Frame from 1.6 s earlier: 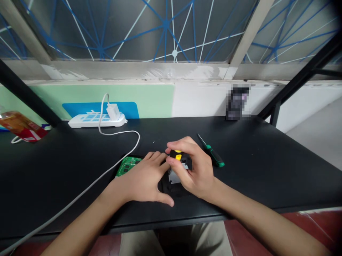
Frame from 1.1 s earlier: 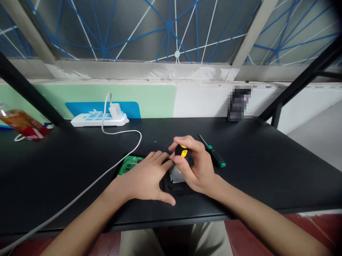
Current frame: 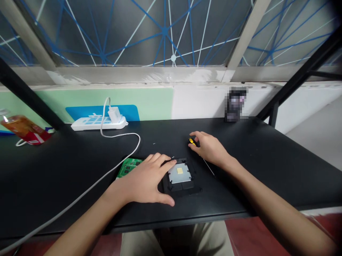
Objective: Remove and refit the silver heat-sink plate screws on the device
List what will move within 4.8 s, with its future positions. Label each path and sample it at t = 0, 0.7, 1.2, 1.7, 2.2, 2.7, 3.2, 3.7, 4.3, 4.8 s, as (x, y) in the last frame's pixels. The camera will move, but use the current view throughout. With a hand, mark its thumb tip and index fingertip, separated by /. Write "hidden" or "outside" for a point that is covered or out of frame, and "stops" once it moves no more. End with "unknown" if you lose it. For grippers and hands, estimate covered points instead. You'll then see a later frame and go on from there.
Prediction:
yellow and black screwdriver: (200, 151) (209, 155) (213, 155) (212, 144) stops
green circuit board: (129, 168) (129, 168) (129, 168) (129, 168) (129, 168) (136, 178) (136, 178) (156, 186) (168, 178) (170, 178)
black plastic case tray: (127, 169) (127, 169) (127, 169) (127, 169) (129, 174) (132, 178) (132, 179) (150, 186) (163, 179) (164, 179)
black cover with silver heat-sink plate: (180, 176) (182, 176) (199, 181) (209, 178) stops
left hand: (176, 206)/(179, 163) (172, 201)/(172, 164) (190, 210)/(185, 165) (201, 206)/(194, 161) (168, 201)/(167, 156) (126, 194)/(134, 155) (124, 196)/(133, 156) (149, 208)/(148, 162) (166, 201)/(162, 160) (159, 203)/(159, 157)

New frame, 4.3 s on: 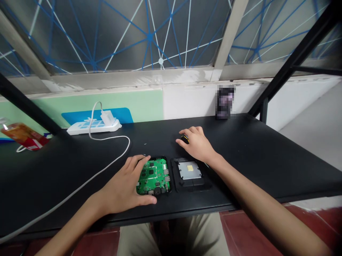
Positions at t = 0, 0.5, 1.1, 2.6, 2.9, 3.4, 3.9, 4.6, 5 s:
green circuit board: (153, 176) (154, 175) (153, 175) (154, 172) (153, 172) (152, 172) (150, 170) (156, 154) (159, 149)
left hand: (154, 198)/(152, 159) (147, 199)/(148, 157) (148, 200)/(147, 158) (147, 196)/(146, 155) (147, 197)/(145, 156) (147, 196)/(144, 155) (146, 200)/(139, 149) (149, 169)/(150, 134) (151, 164)/(153, 129)
right hand: (178, 140)/(180, 134) (174, 142)/(175, 135) (167, 183)/(166, 160) (174, 192)/(168, 168) (173, 194)/(167, 168) (171, 179)/(161, 162) (169, 177)/(157, 156) (173, 162)/(167, 140) (176, 157)/(169, 136)

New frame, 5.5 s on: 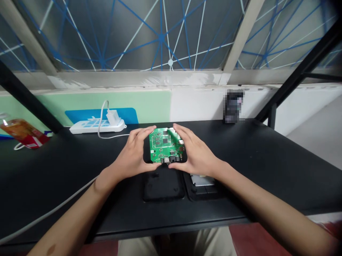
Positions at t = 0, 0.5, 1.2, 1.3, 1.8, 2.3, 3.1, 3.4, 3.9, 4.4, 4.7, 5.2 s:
left hand: (158, 161)/(157, 127) (157, 160)/(156, 128) (158, 160)/(156, 128) (158, 160)/(156, 128) (159, 160)/(157, 128) (163, 160)/(167, 130) (165, 160)/(170, 132) (169, 164)/(158, 124) (178, 176)/(160, 123) (174, 168)/(154, 121) (167, 157)/(150, 119) (163, 161)/(159, 124)
right hand: (170, 166)/(173, 126) (174, 163)/(176, 125) (175, 163)/(179, 125) (176, 163)/(179, 125) (176, 163)/(179, 125) (173, 161)/(183, 120) (171, 169)/(184, 126) (173, 182)/(193, 119) (171, 185)/(179, 124) (171, 174)/(184, 118) (172, 163)/(188, 117) (175, 165)/(181, 120)

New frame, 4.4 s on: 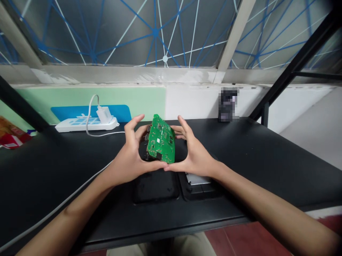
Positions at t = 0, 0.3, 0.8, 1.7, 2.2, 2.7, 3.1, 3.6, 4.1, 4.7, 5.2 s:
green circuit board: (161, 141) (162, 138) (162, 142) (161, 147) (161, 147) (161, 147) (160, 144) (160, 144) (161, 145) (162, 148) (158, 143)
left hand: (168, 166)/(146, 115) (161, 155)/(142, 114) (157, 159)/(152, 120) (156, 163)/(156, 122) (156, 164)/(157, 123) (155, 164)/(156, 124) (155, 161)/(153, 121) (155, 161)/(154, 122) (155, 162)/(156, 124) (160, 161)/(168, 129) (165, 163)/(155, 120)
right hand: (164, 173)/(179, 113) (166, 162)/(182, 112) (169, 163)/(176, 115) (172, 166)/(173, 118) (172, 168)/(173, 119) (171, 167)/(172, 120) (170, 165)/(173, 119) (170, 164)/(174, 118) (171, 164)/(175, 118) (165, 167)/(170, 123) (166, 177)/(177, 118)

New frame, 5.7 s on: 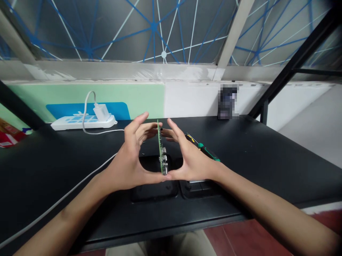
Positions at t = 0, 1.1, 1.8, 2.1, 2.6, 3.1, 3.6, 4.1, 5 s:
green circuit board: (161, 149) (163, 141) (163, 142) (162, 141) (159, 140) (157, 143) (157, 143) (160, 135) (158, 144)
left hand: (171, 174)/(149, 113) (155, 160)/(151, 113) (152, 156)/(159, 119) (152, 156)/(158, 120) (149, 153)/(154, 120) (147, 157)/(154, 122) (147, 159)/(153, 122) (147, 165)/(137, 117) (143, 210)/(145, 140)
right hand: (163, 184)/(170, 116) (167, 159)/(173, 112) (166, 160)/(170, 116) (165, 162)/(169, 116) (178, 148)/(172, 114) (176, 150)/(168, 119) (177, 150)/(167, 120) (177, 146)/(177, 111) (176, 155)/(172, 118)

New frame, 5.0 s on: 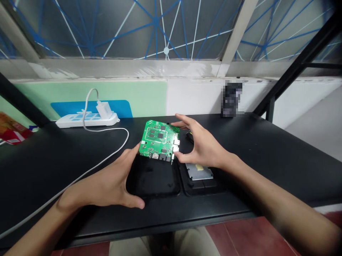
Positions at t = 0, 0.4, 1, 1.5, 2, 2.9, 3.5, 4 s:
green circuit board: (160, 142) (157, 149) (154, 163) (153, 164) (153, 166) (153, 169) stops
black plastic case tray: (156, 177) (152, 172) stops
left hand: (145, 206)/(147, 137) (144, 196)/(139, 135) (143, 193)/(140, 138) (144, 191)/(142, 140) (142, 189)/(144, 147) (141, 190)/(148, 155) stops
right hand: (178, 152)/(175, 115) (176, 158)/(170, 120) (174, 169)/(161, 131) (173, 172)/(160, 132) (172, 174)/(159, 136) (169, 168)/(157, 145) (176, 140)/(172, 129) (191, 127)/(194, 123)

